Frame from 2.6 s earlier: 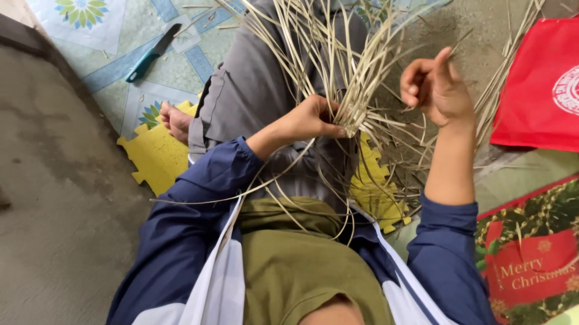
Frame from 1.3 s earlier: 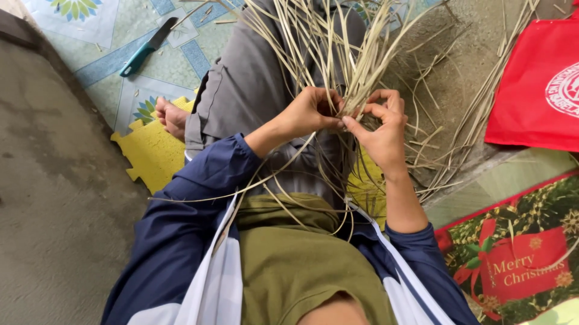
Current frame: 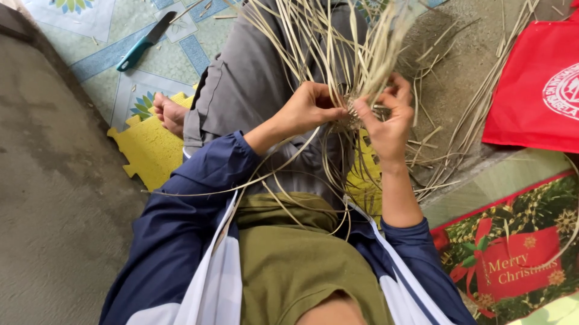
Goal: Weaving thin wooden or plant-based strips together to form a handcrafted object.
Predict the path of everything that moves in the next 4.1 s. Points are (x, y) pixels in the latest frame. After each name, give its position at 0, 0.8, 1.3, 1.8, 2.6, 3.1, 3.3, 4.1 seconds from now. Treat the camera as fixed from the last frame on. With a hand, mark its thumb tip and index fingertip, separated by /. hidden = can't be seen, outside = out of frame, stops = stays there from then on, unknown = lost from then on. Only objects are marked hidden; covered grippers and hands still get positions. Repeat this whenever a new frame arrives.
left hand: (349, 115)/(345, 112) (355, 128)/(351, 118) (350, 127)/(347, 125) (345, 116)/(341, 118) (341, 135)/(343, 111) (342, 118)/(340, 104) (343, 116)/(343, 107) (345, 132)/(349, 112)
right hand: (357, 99)/(360, 101) (369, 106)/(370, 104) (436, 128)/(438, 107) (577, 172)/(577, 183) (348, 116)/(352, 105) (381, 137)/(385, 132) (386, 139)/(378, 138) (410, 102)/(393, 102)

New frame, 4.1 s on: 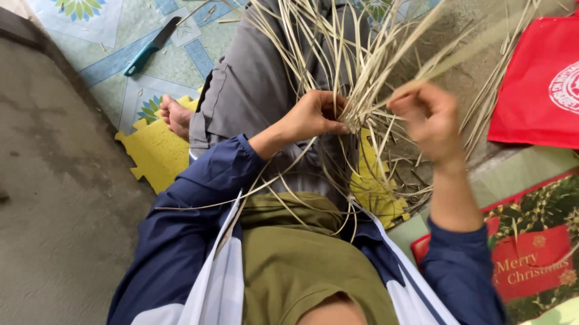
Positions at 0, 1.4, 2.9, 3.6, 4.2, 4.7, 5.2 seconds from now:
left hand: (346, 133)/(351, 113) (351, 130)/(352, 116) (356, 136)/(355, 132) (359, 126)/(350, 127) (352, 129)/(348, 116) (353, 129)/(349, 116) (352, 126)/(346, 112)
right hand: (411, 102)/(394, 101) (350, 128)/(361, 116) (362, 93)/(364, 92) (356, 122)/(361, 120) (354, 124)/(361, 116) (352, 122)/(363, 117) (346, 124)/(356, 118)

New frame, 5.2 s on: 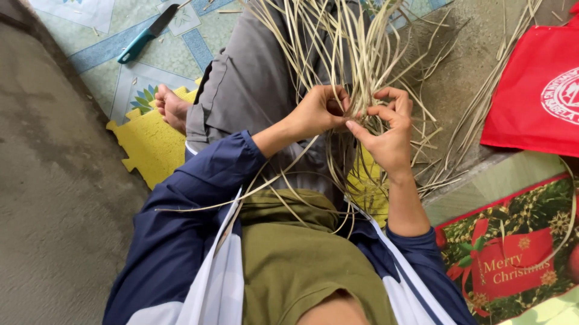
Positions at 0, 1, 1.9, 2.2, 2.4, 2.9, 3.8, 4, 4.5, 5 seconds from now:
left hand: (354, 125)/(349, 110) (354, 115)/(354, 111) (364, 124)/(357, 121) (358, 112)/(353, 110) (352, 111)/(348, 112) (352, 96)/(341, 117) (347, 132)/(354, 112) (348, 131)/(353, 112) (345, 116)/(345, 110) (348, 110)/(348, 117)
right hand: (349, 122)/(359, 117) (354, 121)/(360, 117) (412, 156)/(396, 166) (388, 194)/(382, 194) (436, 213)/(452, 212) (355, 129)/(347, 119) (359, 130)/(360, 105) (366, 128)/(363, 106) (363, 163)/(371, 157) (414, 127)/(420, 110)

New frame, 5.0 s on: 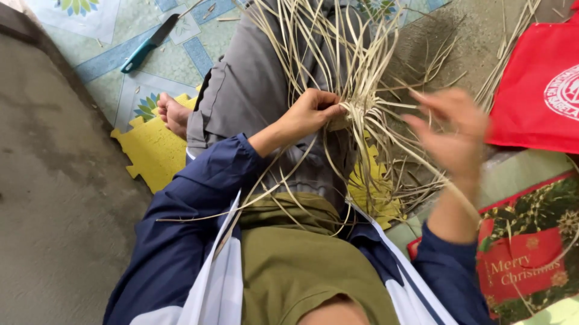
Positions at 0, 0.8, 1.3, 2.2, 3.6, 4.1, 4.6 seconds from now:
partly woven straw piece with long loose strips: (356, 107) (356, 105) (348, 104) (341, 109) (344, 108) (345, 123) (354, 116)
left hand: (347, 111)/(347, 119) (354, 118)/(350, 114) (342, 91)/(346, 114) (311, 68)/(325, 91) (336, 238)/(389, 219) (320, 255)/(372, 208) (340, 136)/(366, 97)
right hand: (414, 126)/(419, 109) (420, 145)/(398, 154) (527, 222)/(505, 191) (351, 99)/(350, 99) (361, 115)/(363, 102) (373, 108)/(381, 87) (356, 135)/(370, 130)

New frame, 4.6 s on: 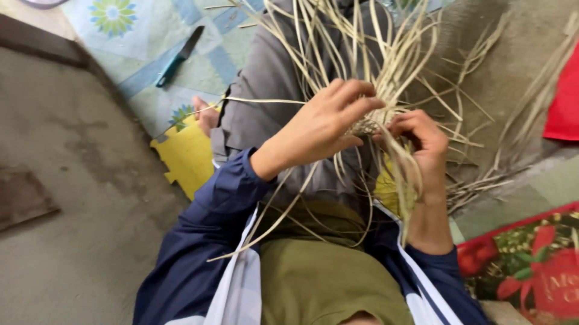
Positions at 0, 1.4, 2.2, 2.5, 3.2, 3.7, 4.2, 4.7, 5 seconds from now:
partly woven straw piece with long loose strips: (371, 119) (364, 112) (360, 118) (359, 118) stops
left hand: (357, 140)/(381, 101) (345, 122)/(336, 115) (365, 140)/(352, 135) (363, 140)/(357, 134) (357, 132)/(355, 121) (356, 127)/(356, 114) (352, 126)/(354, 108) (351, 126)/(351, 112) (349, 120)/(339, 100)
right hand: (374, 139)/(389, 133) (389, 127)/(389, 120) (363, 138)/(368, 128) (360, 135)/(367, 126) (355, 127)/(365, 122) (355, 128)/(363, 118) (354, 123)/(361, 117) (389, 107)/(392, 105) (435, 85)/(441, 84)

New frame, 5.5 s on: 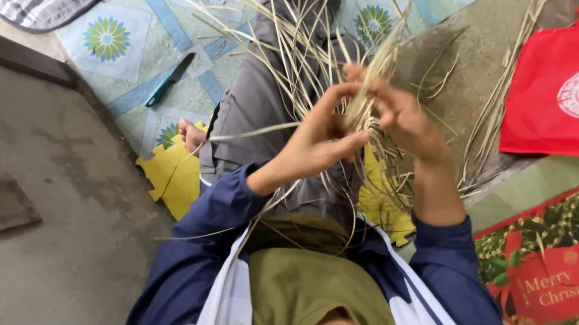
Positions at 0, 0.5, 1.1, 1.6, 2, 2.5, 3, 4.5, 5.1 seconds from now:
partly woven straw piece with long loose strips: (356, 125) (346, 125) (345, 129) (350, 123) (353, 119) (360, 119) (343, 128) stops
left hand: (363, 138)/(362, 94) (250, 198)/(255, 179) (234, 241)/(226, 221) (353, 140)/(357, 127) (339, 124)/(341, 117) (352, 131)/(336, 128) (332, 137)/(341, 125) (335, 137)/(335, 114) (343, 136)/(339, 111)
right hand: (382, 116)/(349, 81) (354, 100)/(362, 78) (354, 127)/(356, 124) (355, 119)/(357, 112) (404, 98)/(403, 98) (374, 158)/(390, 124) (347, 144)/(350, 130) (343, 143)/(333, 140) (345, 141)/(341, 136)

